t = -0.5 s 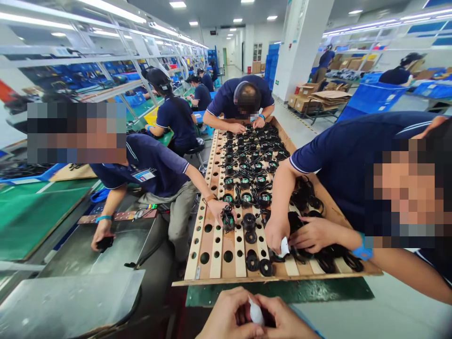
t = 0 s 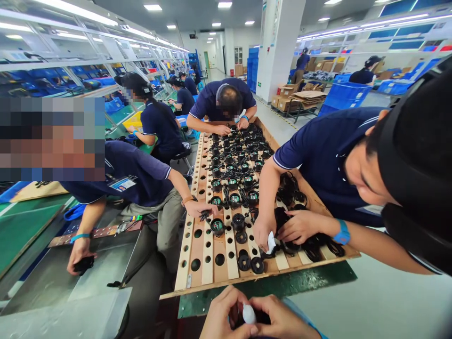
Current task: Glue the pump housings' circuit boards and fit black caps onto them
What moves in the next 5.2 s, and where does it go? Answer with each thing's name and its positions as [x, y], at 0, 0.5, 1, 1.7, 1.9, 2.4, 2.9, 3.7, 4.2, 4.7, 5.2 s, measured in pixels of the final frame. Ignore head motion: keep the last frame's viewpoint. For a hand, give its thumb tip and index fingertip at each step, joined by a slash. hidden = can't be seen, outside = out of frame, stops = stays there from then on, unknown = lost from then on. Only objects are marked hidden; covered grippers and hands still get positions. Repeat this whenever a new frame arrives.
small white glue bottle: [249, 315] [227, 278] [216, 262] [217, 266] [217, 266] [217, 266] [218, 266] [218, 254] [226, 240] [257, 237] [259, 245]
left hand: [259, 329]/[247, 314] [233, 283]/[228, 281] [221, 266]/[217, 265] [222, 270]/[217, 269] [223, 271]/[217, 270] [223, 270]/[218, 270] [223, 270]/[219, 269] [222, 260]/[220, 252] [232, 244]/[234, 246] [266, 251]/[268, 230] [271, 255]/[265, 238]
right hand: [245, 336]/[242, 325] [245, 327]/[239, 308] [247, 302]/[244, 295] [248, 298]/[245, 297] [248, 298]/[245, 297] [247, 298]/[244, 299] [246, 302]/[245, 304] [269, 299]/[269, 303] [287, 244]/[285, 244] [269, 253]/[274, 246] [284, 235]/[286, 233]

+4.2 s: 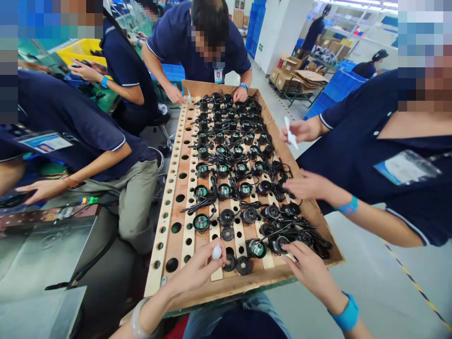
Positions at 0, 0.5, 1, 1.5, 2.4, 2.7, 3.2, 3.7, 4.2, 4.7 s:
small white glue bottle: [216, 252] [249, 241] [249, 248] [251, 246] [246, 245] [247, 249] [249, 250] [251, 251] stops
left hand: [224, 259]/[226, 261] [259, 258]/[262, 234] [262, 260]/[256, 240] [263, 261]/[255, 239] [246, 248]/[248, 243] [245, 252]/[244, 248] [244, 255]/[245, 252] [247, 258]/[251, 247] [250, 257]/[254, 248] [252, 257]/[253, 251]
right hand: [284, 255]/[281, 253] [260, 257]/[264, 248] [277, 238]/[279, 236] [281, 249]/[282, 256] [274, 237]/[273, 239] [270, 232]/[270, 234] stops

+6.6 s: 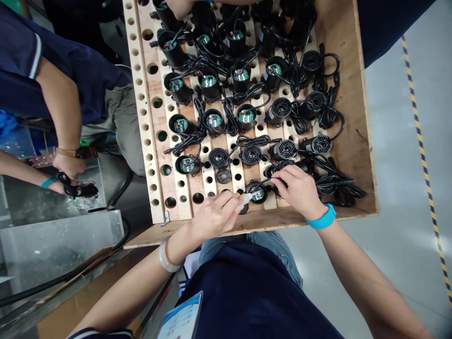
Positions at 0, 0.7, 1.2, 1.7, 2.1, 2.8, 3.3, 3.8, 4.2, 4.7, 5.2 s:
small white glue bottle: [244, 201] [245, 200] [244, 198] [245, 203] [247, 203] [248, 204] [247, 206] [211, 200] [138, 195] [150, 212] [195, 219]
left hand: [240, 206]/[242, 204] [241, 206]/[242, 204] [240, 204]/[240, 203] [241, 210]/[243, 207] [244, 210]/[245, 208] [244, 211]/[245, 210] [241, 213]/[244, 211] [214, 206]/[209, 197] [155, 195]/[157, 187] [167, 209]/[170, 205] [195, 215]/[200, 221]
right hand: [274, 179]/[272, 180] [274, 179]/[272, 180] [273, 179]/[273, 180] [273, 179]/[273, 180] [273, 179]/[273, 180] [273, 179]/[273, 180] [273, 179]/[272, 181] [273, 181]/[273, 181] [275, 188]/[276, 186] stops

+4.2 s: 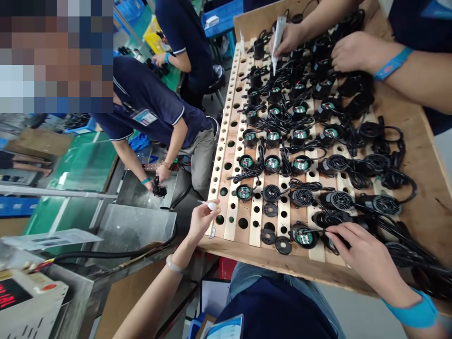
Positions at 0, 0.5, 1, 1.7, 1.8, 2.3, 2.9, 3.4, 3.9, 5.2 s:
small white glue bottle: [213, 206] [216, 221] [242, 241] [285, 209] stops
round black cap: [283, 245] [283, 245] [283, 245] [283, 245] [283, 245] [283, 244] [281, 246] [275, 241] [291, 234] [304, 237]
left hand: [222, 209]/[221, 204] [226, 223]/[228, 221] [241, 237]/[244, 244] [285, 212]/[290, 206] [286, 212]/[290, 204] [280, 237]/[284, 231] [280, 239]/[281, 238] [284, 228]/[291, 234] [304, 239]/[305, 223] [307, 241]/[316, 240]
right hand: [331, 235]/[330, 233] [330, 235]/[330, 234] [329, 233]/[329, 233] [331, 233]/[330, 234] [332, 233]/[330, 234] [333, 235]/[331, 236] [334, 237]/[333, 239] [332, 240]/[336, 249] [329, 243]/[329, 249] [329, 240]/[328, 246]

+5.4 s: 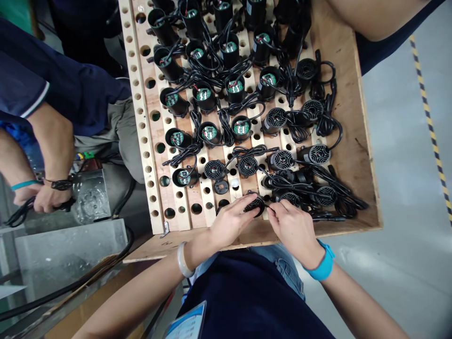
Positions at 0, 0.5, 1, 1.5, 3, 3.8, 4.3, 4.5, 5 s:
left hand: [254, 215]/[260, 211] [255, 217]/[262, 212] [256, 217]/[264, 212] [255, 217]/[263, 211] [258, 216]/[259, 207] [256, 198]/[261, 196] [258, 199]/[262, 198] [259, 199]/[262, 197] [254, 206]/[258, 192]
right hand: [271, 207]/[272, 212] [273, 210]/[271, 212] [274, 212]/[270, 212] [274, 210]/[269, 209] [265, 210]/[263, 223] [261, 208]/[257, 217] [257, 212]/[255, 220] stops

